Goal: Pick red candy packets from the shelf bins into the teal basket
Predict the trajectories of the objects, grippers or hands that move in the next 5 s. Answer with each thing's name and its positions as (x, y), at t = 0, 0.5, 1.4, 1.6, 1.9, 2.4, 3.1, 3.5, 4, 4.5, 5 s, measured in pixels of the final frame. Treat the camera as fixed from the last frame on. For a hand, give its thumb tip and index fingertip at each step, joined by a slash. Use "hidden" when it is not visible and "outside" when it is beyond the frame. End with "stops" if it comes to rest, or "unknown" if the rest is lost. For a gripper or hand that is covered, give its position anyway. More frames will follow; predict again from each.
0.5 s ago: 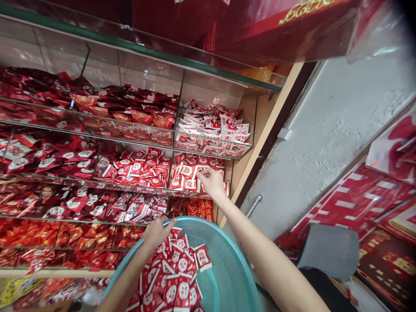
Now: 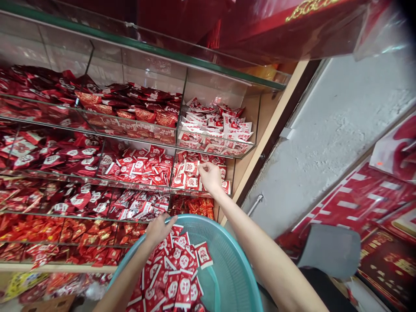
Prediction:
teal plastic basket: (185, 272) (186, 282) (183, 272) (182, 270) (183, 270) (184, 268) (183, 275) (184, 276) stops
red candy packet with cream edges: (202, 175) (201, 202) (198, 243) (195, 240) stops
red candy packet with cream edges: hidden hidden hidden hidden hidden (180, 172) (190, 194) (201, 233) (205, 236) (202, 250) (202, 250)
right hand: (201, 167)/(198, 171) (215, 193)/(213, 199) (197, 230)/(195, 236) (195, 227)/(190, 230) (182, 195)/(184, 200) (181, 167)/(182, 174) (201, 193)/(206, 203) (207, 232)/(209, 238) (214, 239)/(212, 243) (212, 255)/(209, 256) (206, 274)/(205, 275)

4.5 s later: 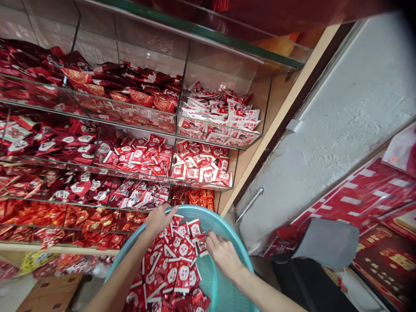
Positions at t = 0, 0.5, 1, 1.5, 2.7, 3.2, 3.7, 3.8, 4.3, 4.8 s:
teal plastic basket: (182, 265) (181, 265) (181, 266) (181, 261) (182, 252) (182, 250) (182, 258) (182, 260) (181, 264) (182, 264)
red candy packet with cream edges: hidden hidden hidden hidden hidden hidden hidden (210, 153) (205, 229) (204, 250)
right hand: (211, 245)/(208, 246) (204, 262)/(203, 263) (201, 270)/(207, 261) (196, 244)/(192, 244) (199, 155)/(209, 154) (198, 148)/(206, 156) (204, 148)/(212, 153) (206, 152)/(213, 155) (206, 236)/(211, 235) (207, 261)/(207, 250)

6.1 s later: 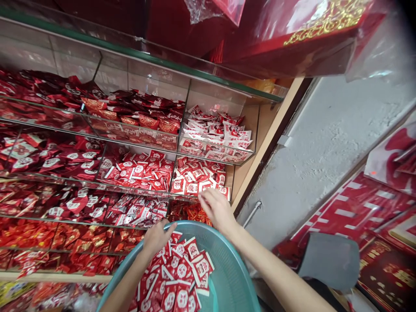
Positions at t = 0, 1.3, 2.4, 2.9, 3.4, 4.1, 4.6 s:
red candy packet with cream edges: hidden hidden (209, 259) (198, 252) (195, 250) stops

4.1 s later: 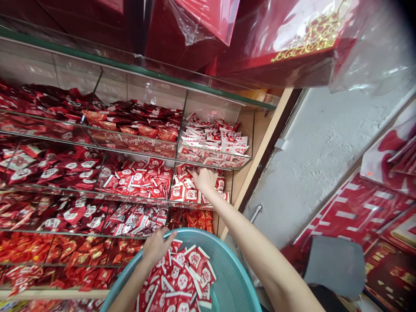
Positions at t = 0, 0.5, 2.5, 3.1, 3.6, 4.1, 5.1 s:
teal plastic basket: (181, 279) (181, 282) (178, 295) (180, 290) (181, 283) (181, 279) (181, 284)
right hand: (194, 171)/(196, 176) (192, 170)/(191, 175) (225, 271)/(222, 274) (221, 217)/(221, 217) (202, 173)/(202, 172) (199, 165)/(198, 162) (217, 225)/(210, 212)

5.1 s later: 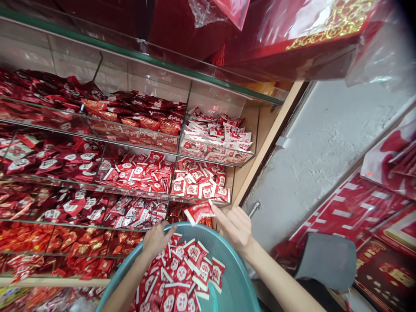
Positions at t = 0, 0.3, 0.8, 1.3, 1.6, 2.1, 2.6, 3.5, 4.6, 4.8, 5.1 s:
teal plastic basket: (179, 276) (178, 281) (179, 286) (178, 282) (179, 266) (183, 255) (182, 252) (182, 253) (181, 255) (181, 256) (181, 260)
red and white candy packet: (200, 212) (207, 240) (204, 249) (202, 254) (204, 238) (205, 121) (199, 123) (196, 125) stops
right hand: (218, 220)/(211, 207) (225, 248)/(217, 235) (215, 251)/(222, 268) (213, 253)/(220, 271) (217, 237)/(220, 252) (217, 120)/(220, 131) (211, 119)/(212, 127) (204, 121)/(205, 128) (185, 166)/(180, 162) (185, 166)/(181, 166) (189, 170)/(187, 170)

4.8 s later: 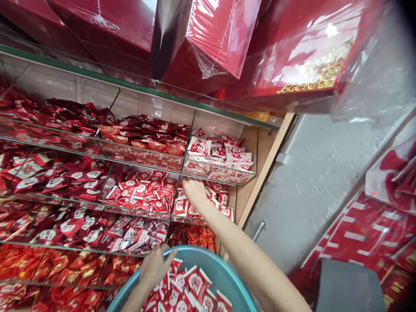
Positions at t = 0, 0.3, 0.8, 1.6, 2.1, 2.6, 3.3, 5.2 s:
teal plastic basket: (182, 287) (182, 292) (181, 297) outside outside outside (181, 311) (182, 288)
red candy packet with cream edges: hidden hidden (193, 212) (215, 280) outside outside outside hidden
right hand: (188, 185)/(185, 184) (193, 188)/(190, 188) (204, 209)/(201, 214) (234, 300)/(222, 287) outside outside (199, 203)/(196, 199) unknown

